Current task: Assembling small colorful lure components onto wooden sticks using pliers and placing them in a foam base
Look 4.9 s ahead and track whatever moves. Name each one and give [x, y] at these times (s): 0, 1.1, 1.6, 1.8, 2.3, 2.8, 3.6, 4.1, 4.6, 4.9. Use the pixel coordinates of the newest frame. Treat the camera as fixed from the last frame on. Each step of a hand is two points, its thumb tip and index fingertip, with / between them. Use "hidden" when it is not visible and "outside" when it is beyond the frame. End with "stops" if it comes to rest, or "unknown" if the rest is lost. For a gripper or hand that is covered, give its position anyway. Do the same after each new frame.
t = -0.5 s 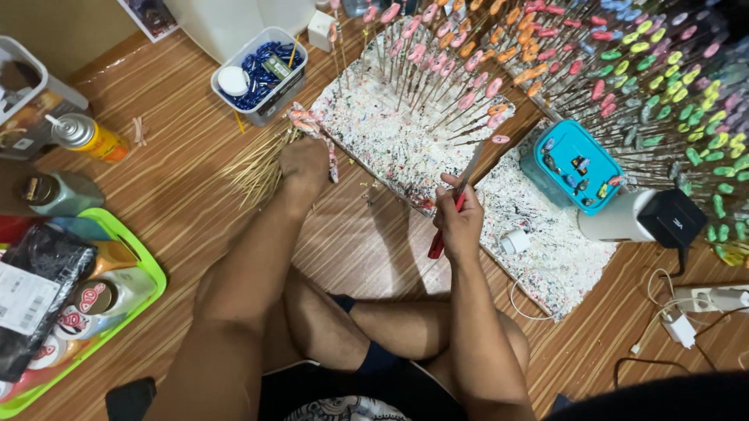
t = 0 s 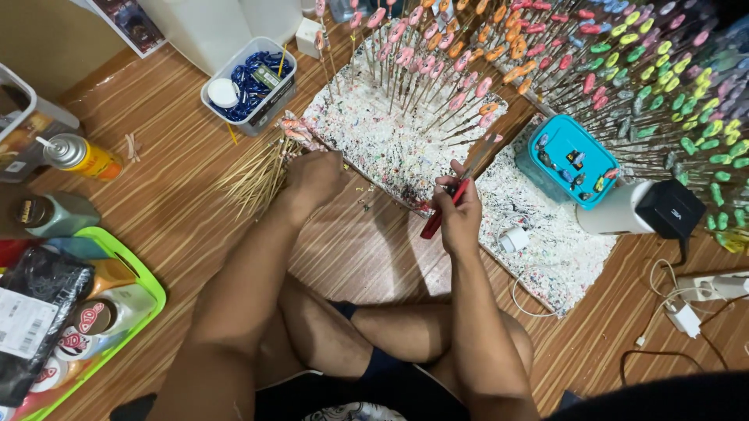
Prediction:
red utility knife: [454, 194] [471, 167] [473, 167] [466, 172] [453, 199] [445, 213] [419, 225] [419, 226] [429, 222] [425, 220]
pink lure on a wooden stick: hidden hidden [431, 81] [419, 116] [426, 188] [421, 175] [412, 162] [415, 163] [424, 200] [418, 200]
left hand: [346, 178]/[335, 176] [426, 80]/[406, 72] [435, 90]/[419, 88] [425, 128]/[411, 120] [414, 196]/[419, 183] [409, 187]/[413, 178] [397, 173]/[397, 167] [398, 174]/[395, 173] [415, 201]/[409, 201] [414, 193]/[411, 194]
right hand: [437, 190]/[453, 163] [453, 171]/[465, 144] [455, 171]/[466, 144] [449, 174]/[458, 149] [433, 201]/[437, 185] [455, 200]/[443, 175] [423, 215]/[427, 178] [423, 213]/[430, 176] [434, 202]/[447, 166] [431, 203]/[443, 165]

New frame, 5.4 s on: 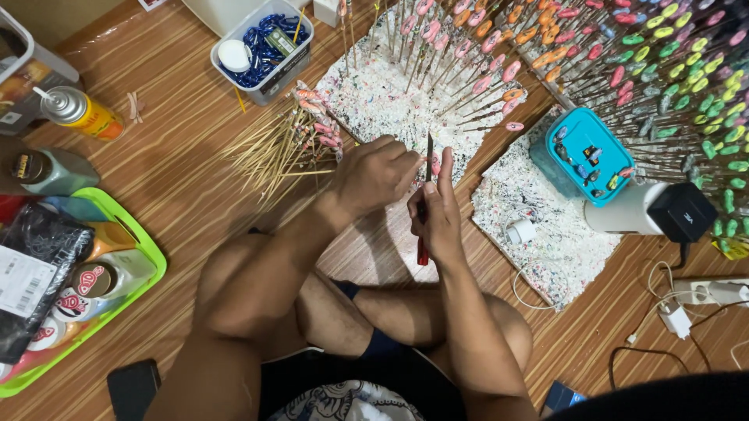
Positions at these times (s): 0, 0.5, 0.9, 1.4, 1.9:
pink lure on a wooden stick: [434, 167] [429, 153] [425, 148] [420, 146] [422, 161]
left hand: [413, 158]/[408, 164] [406, 160]/[399, 163] [406, 159]/[404, 163] [401, 152]/[399, 167] [405, 175]/[417, 166]

